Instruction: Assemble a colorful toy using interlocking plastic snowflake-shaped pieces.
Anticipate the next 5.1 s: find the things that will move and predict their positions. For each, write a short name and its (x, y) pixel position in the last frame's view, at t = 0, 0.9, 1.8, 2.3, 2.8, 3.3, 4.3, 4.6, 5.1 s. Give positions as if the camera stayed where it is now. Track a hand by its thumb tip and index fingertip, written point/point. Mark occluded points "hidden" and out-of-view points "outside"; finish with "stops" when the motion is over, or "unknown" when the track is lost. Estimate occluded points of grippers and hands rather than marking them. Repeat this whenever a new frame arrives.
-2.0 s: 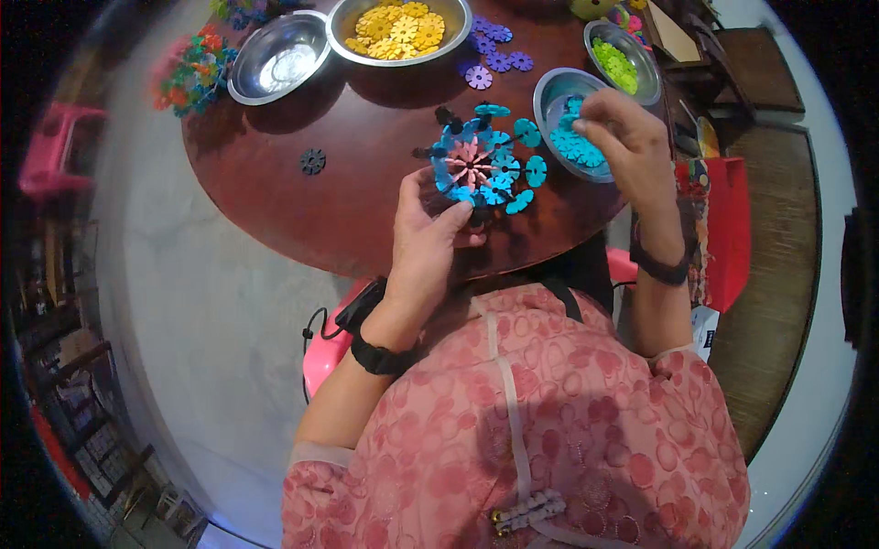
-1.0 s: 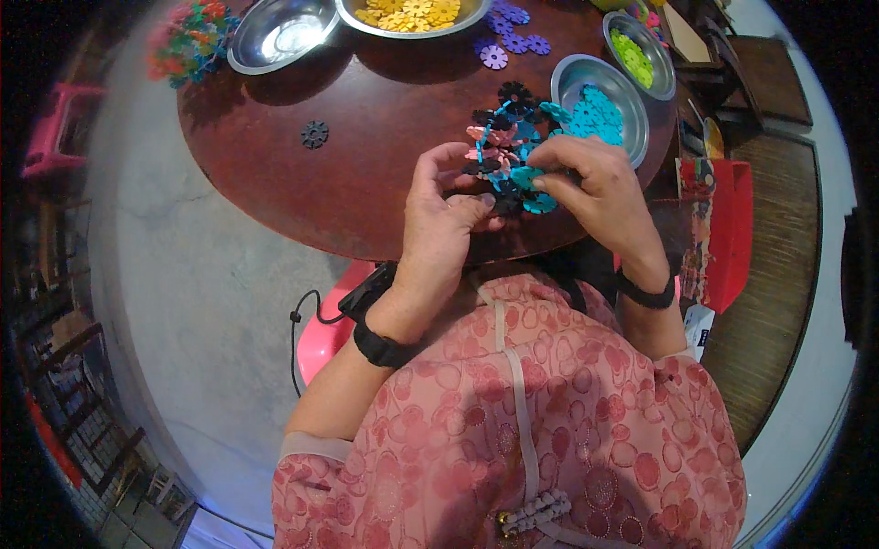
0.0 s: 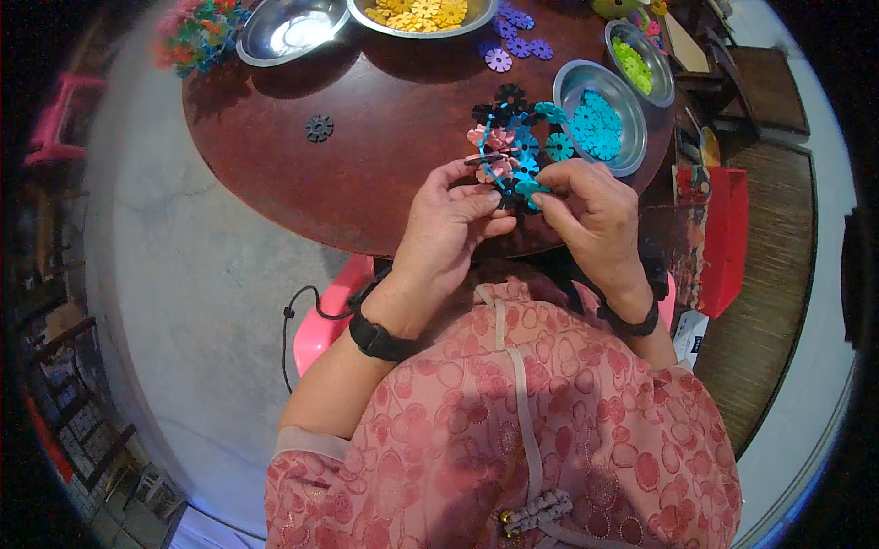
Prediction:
blue, black and pink snowflake toy assembly: (514, 147) (513, 142) (485, 144) (489, 143) (512, 152) (522, 156) (524, 158) (519, 156) (519, 153)
teal snowflake piece: hidden hidden hidden (586, 101) (540, 163) (514, 188) (537, 203) stops
left hand: (492, 185)/(476, 159) (495, 186)/(484, 162) (463, 173)/(442, 153) (468, 173)/(449, 151) (489, 193)/(473, 148) (499, 204)/(483, 150) (500, 196)/(475, 154) (501, 194)/(482, 161) (508, 201)/(508, 196)
right hand: (541, 194)/(546, 180) (530, 187)/(534, 179) (612, 104)/(611, 90) (586, 118)/(593, 109) (561, 156)/(556, 142) (531, 179)/(532, 165) (552, 204)/(553, 186) (549, 207)/(550, 190) (552, 208)/(554, 199)

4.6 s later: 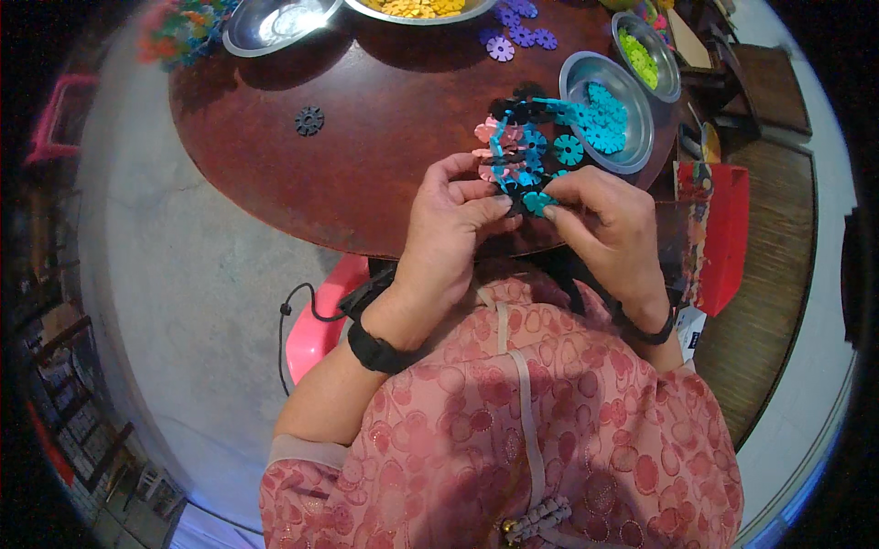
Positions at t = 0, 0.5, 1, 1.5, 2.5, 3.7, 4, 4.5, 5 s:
blue, black and pink snowflake toy assembly: (523, 150) (524, 147) (526, 147) (516, 140) (495, 122) (497, 132) (497, 132) (504, 130) (519, 131)
teal snowflake piece: hidden hidden hidden hidden hidden hidden (577, 126) (602, 129) (543, 169)
left hand: (504, 191)/(483, 155) (511, 197)/(511, 192) (513, 200)/(511, 198) (508, 194)/(517, 202) (436, 153)/(467, 147) (483, 193)/(500, 191) (497, 192)/(522, 193) (498, 182)/(507, 179) (510, 194)/(504, 189)
right hand: (555, 205)/(557, 188) (559, 207)/(561, 198) (562, 222)/(562, 210) (554, 207)/(554, 195) (563, 164)/(563, 149) (579, 114)/(586, 103) (583, 123)/(590, 108) (610, 131)/(610, 115) (556, 169)/(557, 154)

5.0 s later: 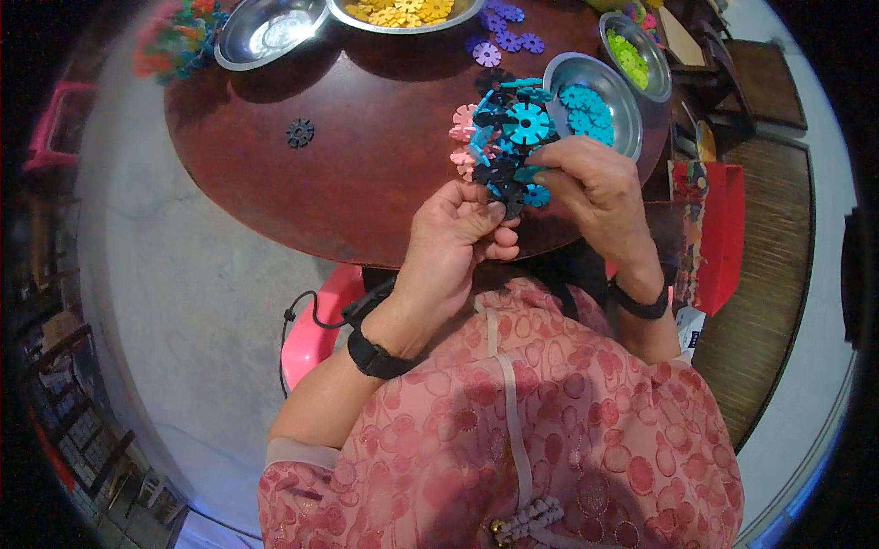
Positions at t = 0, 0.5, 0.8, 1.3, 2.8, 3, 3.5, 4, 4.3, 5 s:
blue, black and pink snowflake toy assembly: (503, 137) (491, 137) (485, 134) (492, 140) (482, 138) (475, 146) (479, 147) (485, 149) (485, 147) (503, 145)
teal snowflake piece: (527, 174) (521, 181) (525, 185) (521, 191) hidden hidden hidden hidden hidden hidden
teal snowflake piece: hidden hidden hidden hidden hidden hidden (570, 96) (572, 120) (503, 164) (515, 174)
left hand: (496, 200)/(491, 195) (486, 190)/(484, 188) (481, 185)/(481, 186) (486, 188)/(489, 192) (470, 176)/(469, 164) (467, 181)/(464, 170) (448, 176)/(466, 176) (453, 188)/(474, 183) (478, 198)/(493, 191) (493, 195)/(490, 193)
right hand: (541, 173)/(541, 159) (537, 185)/(537, 168) (541, 186)/(541, 171) (537, 190)/(537, 174) (525, 204)/(522, 194) (577, 148)/(577, 133) (572, 102)/(575, 82) (582, 118)/(583, 104) (523, 159)/(520, 147) (526, 165)/(517, 154)

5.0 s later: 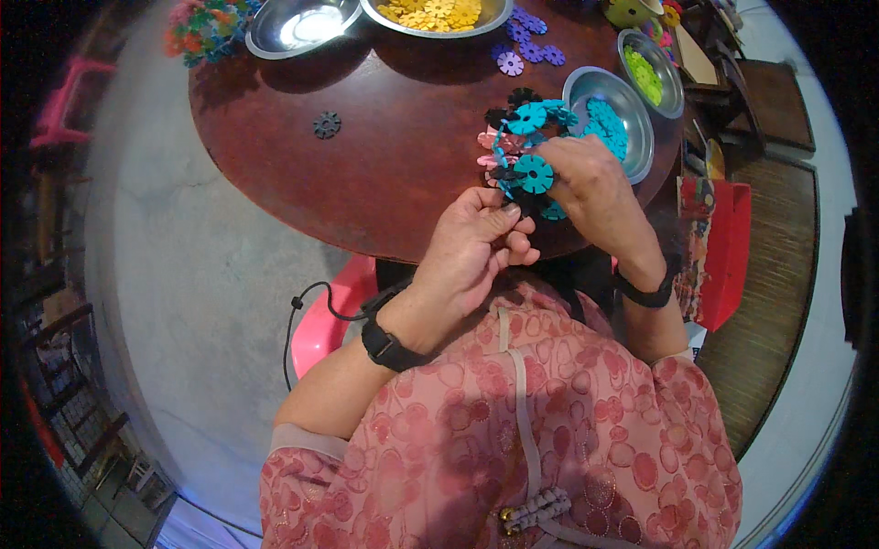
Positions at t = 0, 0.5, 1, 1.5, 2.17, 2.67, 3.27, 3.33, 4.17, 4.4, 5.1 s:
blue, black and pink snowflake toy assembly: (523, 151) (514, 147) (512, 144) (513, 147) (510, 143) (509, 136) (482, 111) (482, 111) (482, 111) (469, 96) (480, 104)
teal snowflake piece: (534, 179) (541, 186) (542, 191) (537, 196) (523, 197) hidden hidden hidden hidden hidden hidden
left hand: (511, 198)/(508, 196) (506, 192)/(503, 192) (501, 188)/(503, 188) (500, 189)/(504, 196) (500, 192)/(504, 198) (487, 180)/(498, 183) (421, 160)/(435, 160) (419, 163)/(422, 157) (437, 150)/(453, 64) (475, 151)/(487, 83) (483, 173)/(501, 141)
right hand: (545, 171)/(536, 160) (554, 188)/(555, 174) (557, 196)/(558, 179) (552, 199)/(553, 184) (541, 201)/(549, 197) (569, 164)/(572, 142) (563, 221)/(564, 201) (557, 227)/(559, 210) (556, 214)/(557, 209) (550, 211)/(552, 207) (549, 214)/(548, 213)

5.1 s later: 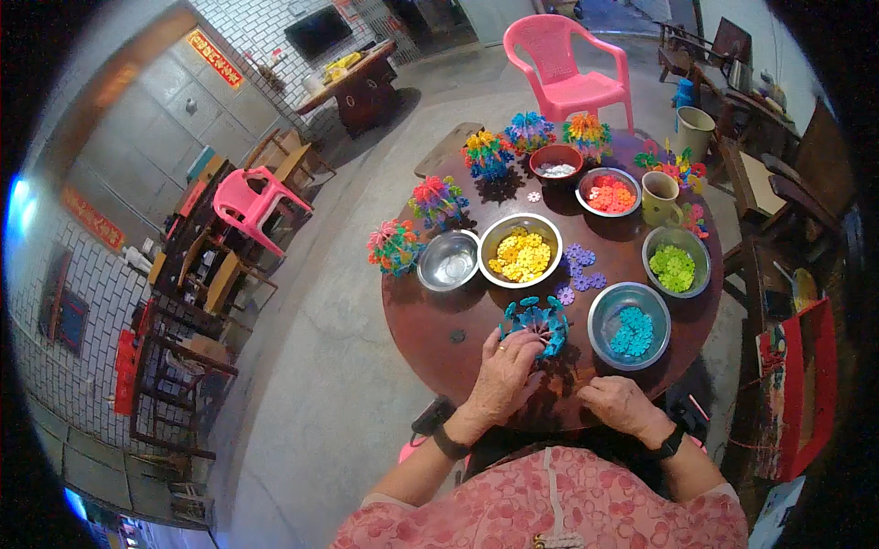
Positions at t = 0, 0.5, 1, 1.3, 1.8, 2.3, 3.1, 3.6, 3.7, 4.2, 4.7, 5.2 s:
blue, black and pink snowflake toy assembly: (534, 328) (533, 332) (523, 338) (524, 341) (526, 342) (525, 341) (525, 342) (505, 335) (506, 338) (511, 337) stops
left hand: (537, 371)/(544, 350) (516, 352)/(523, 344) (498, 357)/(476, 322) (504, 356)/(482, 323) (504, 349)/(485, 319) (488, 339)/(482, 318) (509, 327)/(510, 313) (484, 320)/(488, 305) (486, 320)/(488, 305) (483, 335)/(464, 322) (503, 339)/(476, 308) (508, 348)/(481, 320)

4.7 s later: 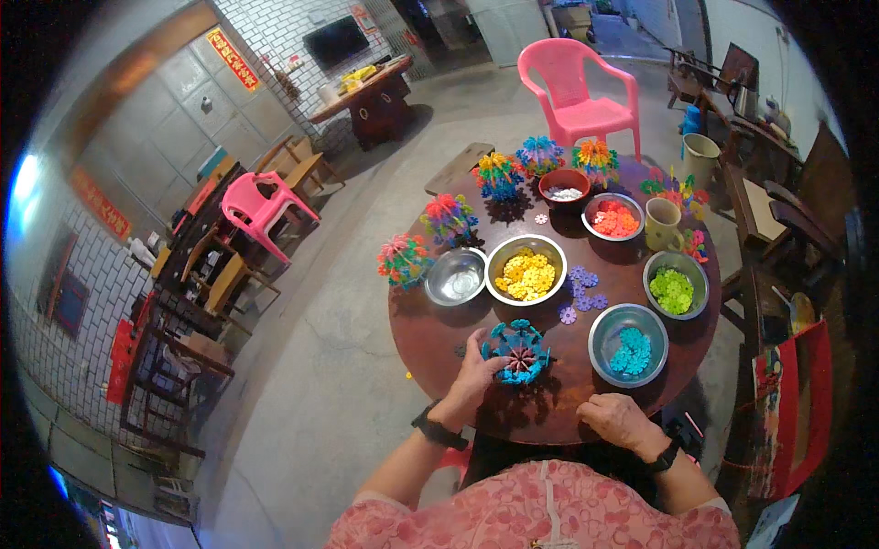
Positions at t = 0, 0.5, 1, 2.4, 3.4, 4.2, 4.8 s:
left hand: (508, 354)/(483, 324) (512, 363)/(487, 335) (515, 353)/(499, 327) (511, 343)/(508, 329) (498, 346)/(501, 335) (490, 342)/(489, 331) (478, 335)/(483, 328)

